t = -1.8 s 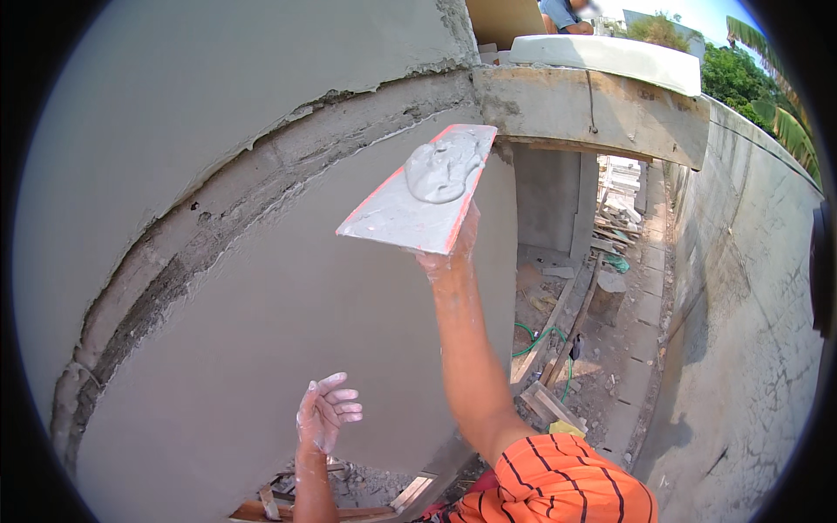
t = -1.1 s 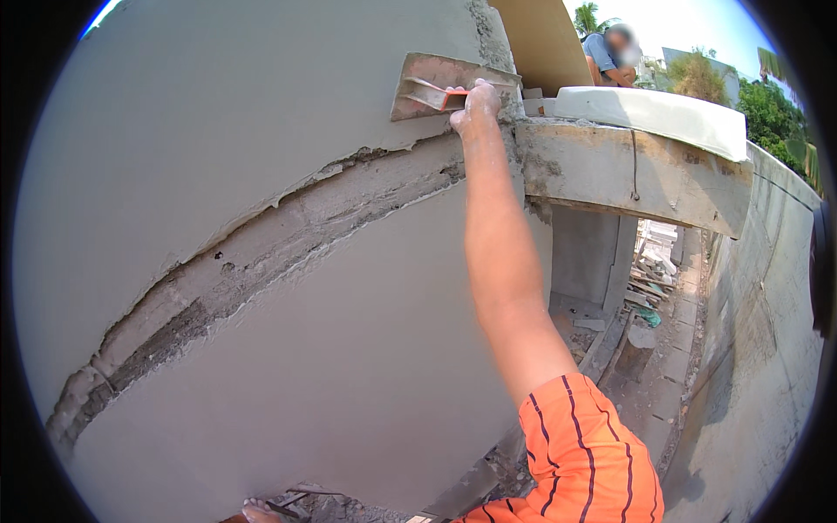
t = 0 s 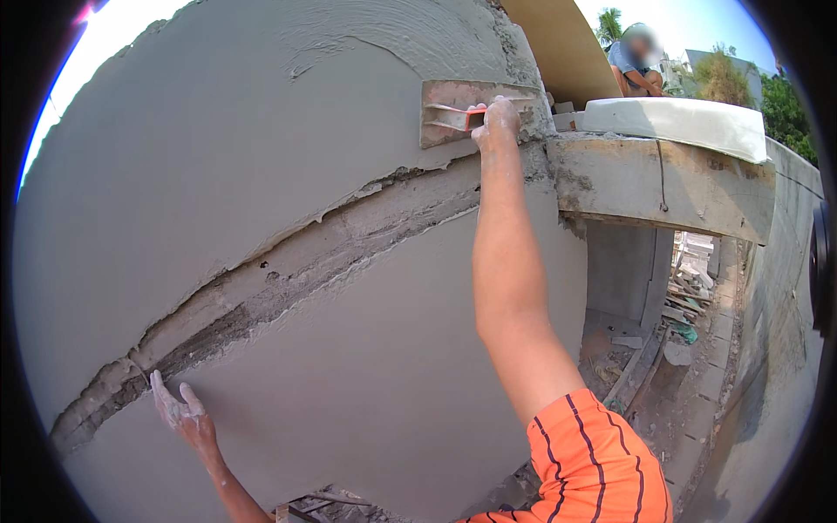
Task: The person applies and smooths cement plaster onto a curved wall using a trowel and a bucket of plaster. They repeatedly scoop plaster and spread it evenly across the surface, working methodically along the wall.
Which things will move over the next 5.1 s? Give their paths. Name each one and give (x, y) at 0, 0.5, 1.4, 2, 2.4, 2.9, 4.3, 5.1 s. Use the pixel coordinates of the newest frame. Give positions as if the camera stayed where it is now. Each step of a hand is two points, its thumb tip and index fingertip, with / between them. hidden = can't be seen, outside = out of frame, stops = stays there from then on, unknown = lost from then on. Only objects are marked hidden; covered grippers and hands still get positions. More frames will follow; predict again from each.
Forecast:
plastering trowel with orange handle: (476, 114) (336, 11) (430, 18) (484, 24) (308, 67) (463, 74) (190, 190) (361, 343)
right hand: (502, 98)/(495, 102) outside outside outside/(480, 5) (289, 49)/(296, 42) (463, 45)/(468, 44) (254, 146)/(220, 149) (374, 392)/(388, 362)

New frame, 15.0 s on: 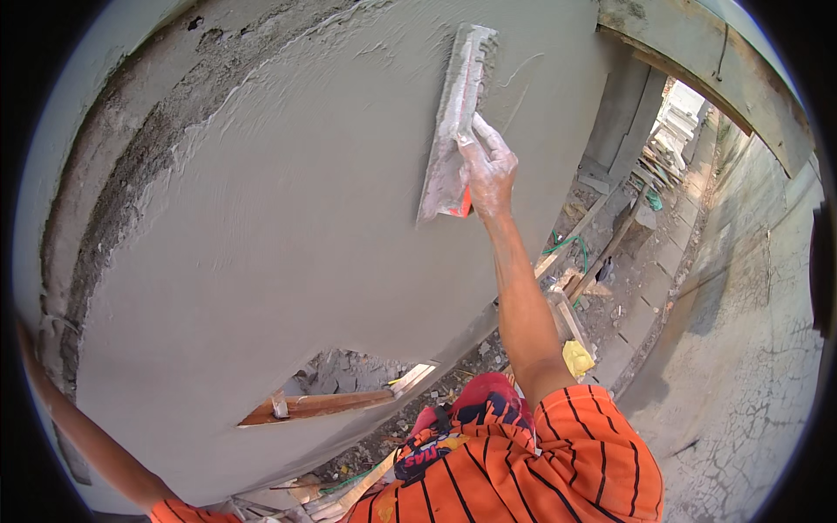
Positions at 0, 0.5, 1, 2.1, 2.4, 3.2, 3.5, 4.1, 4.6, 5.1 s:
plastering trowel with orange handle: (456, 122) (488, 247) (520, 265) (513, 103) (554, 3) (369, 354) (335, 313) (357, 279) (402, 262) (501, 130)
right hand: (466, 144)/(475, 122) (496, 247)/(494, 224) (539, 259)/(525, 254) (517, 130)/(528, 125) (558, 36)/(574, 43) (384, 360)/(385, 346) (350, 329)/(359, 313) (366, 329)/(377, 323) (406, 302)/(409, 298) (466, 194)/(479, 191)

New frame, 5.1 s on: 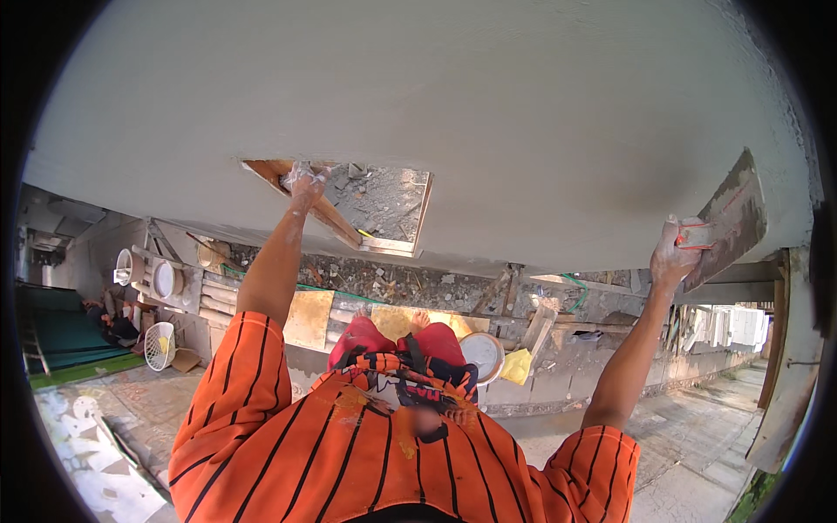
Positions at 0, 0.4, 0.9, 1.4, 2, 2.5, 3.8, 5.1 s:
plastering trowel with orange handle: (722, 225) (382, 189) (701, 35) (412, 191) (726, 105) (428, 176) outside (540, 208)
left hand: (325, 171)/(312, 167) (343, 175)/(329, 162) (345, 169)/(328, 155) (345, 172)/(331, 156) (343, 166)/(325, 152) (344, 170)/(325, 160) (352, 175)/(338, 157) (293, 237)/(284, 205)
right hand: (663, 216)/(665, 224) (396, 205)/(408, 186) (657, 106)/(657, 116) (424, 215)/(433, 198) (680, 140)/(680, 145) (440, 203)/(455, 179) (425, 64)/(453, 42) (544, 215)/(547, 207)

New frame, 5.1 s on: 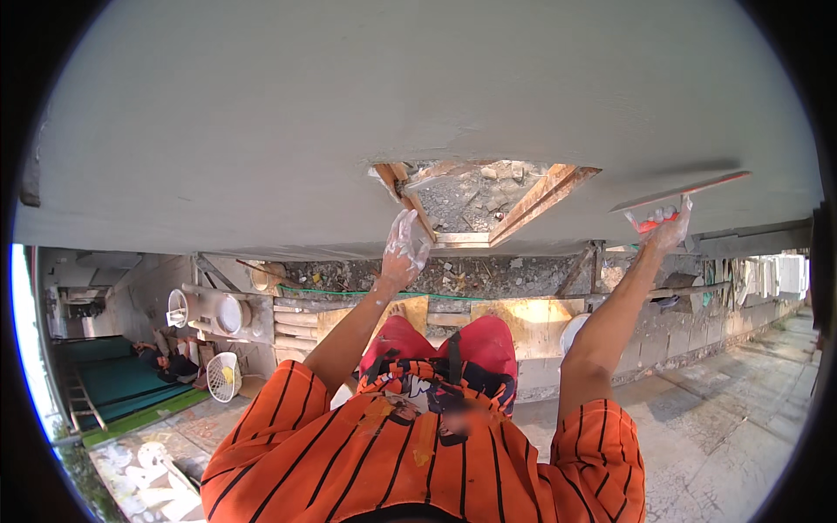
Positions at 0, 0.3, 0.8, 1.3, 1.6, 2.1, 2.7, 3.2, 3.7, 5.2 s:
plastering trowel with orange handle: (677, 195) (440, 111) (483, 109) (371, 137) (677, 131) (416, 29) (472, 137) (496, 86) (394, 122) outside
left hand: (422, 247)/(408, 213) (268, 297)/(254, 279) (107, 139)/(77, 143) (105, 142)/(79, 143) (105, 142)/(81, 140) (109, 137)/(82, 137) (111, 134)/(84, 135) (111, 135)/(83, 135) (112, 137)/(87, 134) (116, 132)/(92, 128)
right hand: (685, 202)/(680, 193) (441, 161)/(461, 140) (454, 133)/(476, 114) (388, 151)/(385, 133) (660, 143)/(680, 150) (413, 72)/(451, 50) (460, 154)/(475, 137) (477, 103)/(498, 83) (400, 146)/(397, 126) (306, 52)/outside

